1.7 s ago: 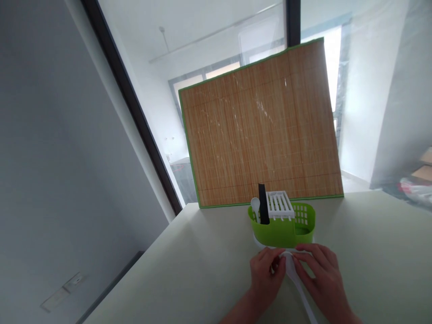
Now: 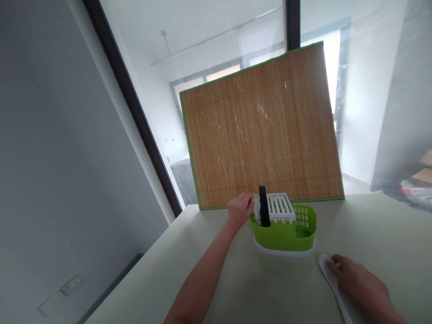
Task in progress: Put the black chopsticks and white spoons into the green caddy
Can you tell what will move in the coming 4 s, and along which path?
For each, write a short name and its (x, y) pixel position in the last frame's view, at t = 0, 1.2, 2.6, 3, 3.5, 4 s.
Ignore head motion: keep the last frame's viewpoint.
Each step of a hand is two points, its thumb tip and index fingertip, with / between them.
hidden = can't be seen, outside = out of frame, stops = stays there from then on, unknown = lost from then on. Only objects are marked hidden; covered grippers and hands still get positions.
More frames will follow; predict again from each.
white spoon: (333, 283) (333, 284) (254, 202) (256, 206) (257, 211) hidden
left hand: (252, 198)/(253, 196) (266, 251)/(267, 243) (243, 194)/(242, 191) (252, 197)/(251, 197) (253, 203)/(252, 202) (247, 218)/(245, 222)
right hand: (328, 260)/(330, 268) (329, 266)/(337, 280) (306, 268)/(302, 255) (304, 268)/(300, 256) (303, 268)/(298, 260) (300, 266)/(296, 257)

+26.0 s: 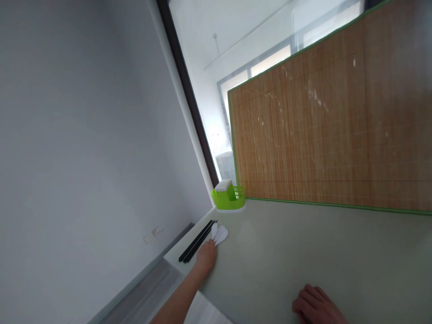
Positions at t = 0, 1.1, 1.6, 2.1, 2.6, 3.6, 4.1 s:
bunch of white spoons: (217, 237) (335, 269) (340, 274) (346, 292) hidden (354, 310) (354, 310)
bunch of black chopsticks: (198, 241) (198, 241) (198, 241) (198, 241) (196, 239) (209, 235) (313, 272)
left hand: (209, 248)/(211, 243) (336, 294)/(339, 288) unknown

